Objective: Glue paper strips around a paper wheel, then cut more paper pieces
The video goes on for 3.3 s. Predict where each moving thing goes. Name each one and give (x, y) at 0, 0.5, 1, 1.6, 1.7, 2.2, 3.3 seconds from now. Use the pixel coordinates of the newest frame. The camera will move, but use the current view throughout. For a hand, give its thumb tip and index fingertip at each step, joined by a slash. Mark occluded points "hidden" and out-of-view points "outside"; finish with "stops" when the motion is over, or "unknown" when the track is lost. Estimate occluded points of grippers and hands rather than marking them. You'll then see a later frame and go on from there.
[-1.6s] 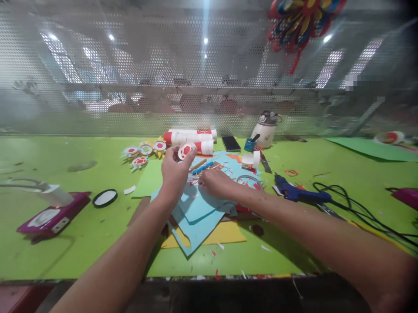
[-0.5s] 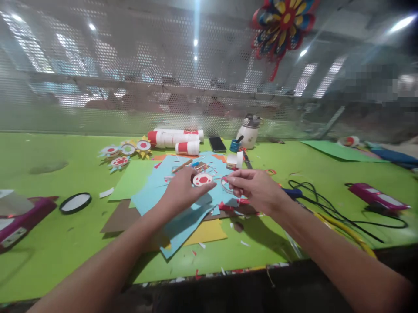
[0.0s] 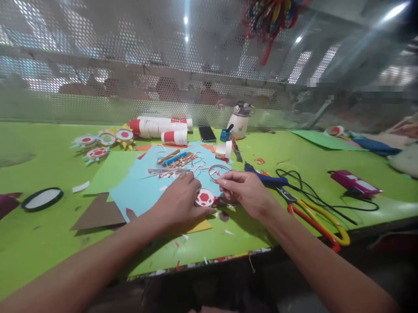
tiny red paper piece: (216, 180) (215, 180) (211, 185) (212, 191) (212, 190) (213, 188) (204, 180)
left hand: (214, 210)/(200, 197) (214, 187)/(214, 191) (215, 186)/(212, 196) (216, 193)/(212, 200) (216, 192)/(212, 199) (216, 189)/(212, 197) (207, 181)/(200, 182)
right hand: (217, 183)/(220, 186) (217, 181)/(217, 186) (214, 186)/(213, 192) (212, 188)/(217, 196) (212, 188)/(217, 196) (213, 185)/(218, 192) (315, 203)/(317, 214)

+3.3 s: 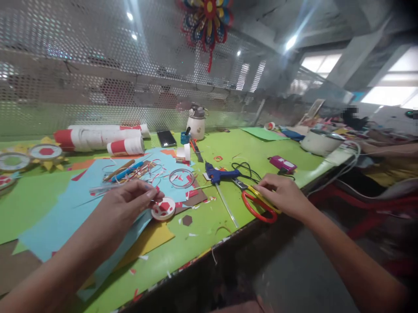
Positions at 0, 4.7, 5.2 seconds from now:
tiny red paper piece: (157, 190) (157, 200) (159, 199)
left hand: (160, 190)/(155, 192) (164, 200)/(157, 205) (163, 197)/(157, 204)

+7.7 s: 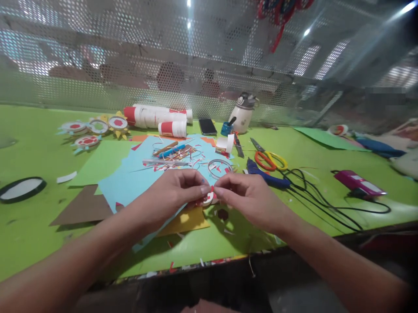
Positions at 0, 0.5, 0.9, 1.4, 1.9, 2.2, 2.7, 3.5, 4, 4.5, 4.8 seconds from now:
blue hot glue gun: (261, 174) (261, 176) (257, 173) (258, 173) (291, 157) (270, 175) (239, 172) stops
tiny red paper piece: (212, 189) (197, 173) (198, 173) hidden hidden hidden hidden hidden hidden hidden hidden
left hand: (213, 189)/(207, 197) (201, 173)/(195, 178) (200, 173)/(195, 178) (201, 183)/(197, 191) (200, 186)/(198, 193) (196, 189)/(198, 194) stops
right hand: (216, 189)/(215, 197) (276, 183)/(270, 178) (271, 183)/(259, 172) (269, 182)/(261, 169) (287, 168)/(287, 152) (277, 184)/(266, 173) (247, 181)/(237, 177) (243, 182)/(245, 185) (244, 182)/(239, 181) (243, 182)/(236, 179) (244, 183)/(234, 178)

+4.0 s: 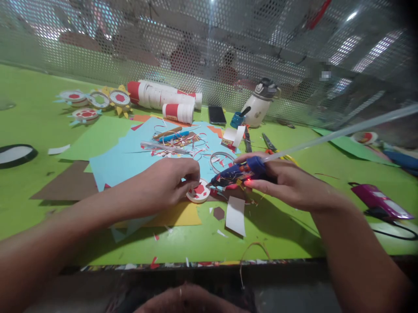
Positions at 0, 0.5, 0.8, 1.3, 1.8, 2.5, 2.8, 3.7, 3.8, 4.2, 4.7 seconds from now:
blue hot glue gun: (241, 171) (241, 171) (241, 172) (241, 172) (241, 172) (249, 173) (243, 172) (302, 134) (295, 133) (259, 153) (266, 166)
left hand: (190, 183)/(192, 189) (191, 183)/(194, 189) (192, 183)/(193, 189) (192, 184)/(194, 189) (192, 184)/(193, 190) (191, 184)/(193, 190) (191, 184)/(193, 189) (193, 183)/(192, 191) (197, 182)/(193, 190) (201, 172)/(197, 177) (210, 172)/(199, 180)
right hand: (248, 182)/(242, 180) (247, 183)/(239, 177) (248, 184)/(237, 176) (248, 182)/(242, 180) (248, 183)/(237, 172) (255, 184)/(247, 183) (250, 183)/(241, 181) (296, 145)/(295, 126) (287, 144)/(287, 130) (257, 162)/(257, 147) (220, 174)/(218, 177)

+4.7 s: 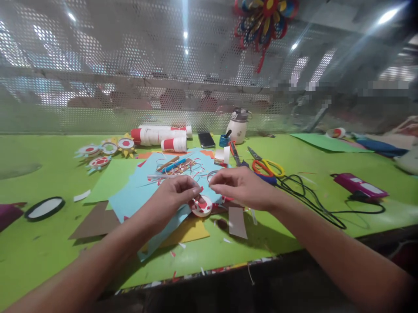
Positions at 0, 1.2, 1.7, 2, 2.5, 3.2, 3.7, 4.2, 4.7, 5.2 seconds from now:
tiny red paper piece: (201, 189) (203, 193) (208, 195) (209, 198) (208, 200) (209, 200) (208, 203) (209, 202) hidden hidden
left hand: (206, 189)/(199, 196) (209, 194)/(202, 201) (195, 193)/(197, 190) (198, 204)/(199, 201) (202, 216)/(199, 190) (204, 216)/(199, 201) stops
right hand: (214, 188)/(213, 191) (202, 196)/(208, 197) (207, 195)/(212, 197) (209, 198)/(214, 201) (210, 202)/(211, 206) (211, 201)/(212, 206) (211, 201)/(211, 206) (213, 201)/(213, 205) (213, 198)/(214, 203) (217, 196)/(208, 200)

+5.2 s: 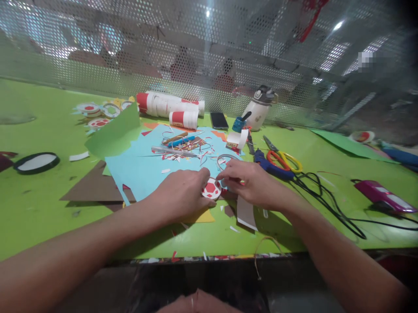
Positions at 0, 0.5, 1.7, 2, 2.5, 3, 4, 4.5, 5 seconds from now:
red and white rectangular paper cup piece: (246, 213) (246, 213) (246, 213) (246, 213) (246, 213) (245, 207) (231, 174) (229, 173) (228, 172)
right hand: (228, 181)/(216, 183) (225, 182)/(218, 189) (226, 180)/(223, 184) (243, 168)/(246, 174) (264, 192)/(261, 195) (260, 227)/(241, 216) (229, 178)/(226, 179) stops

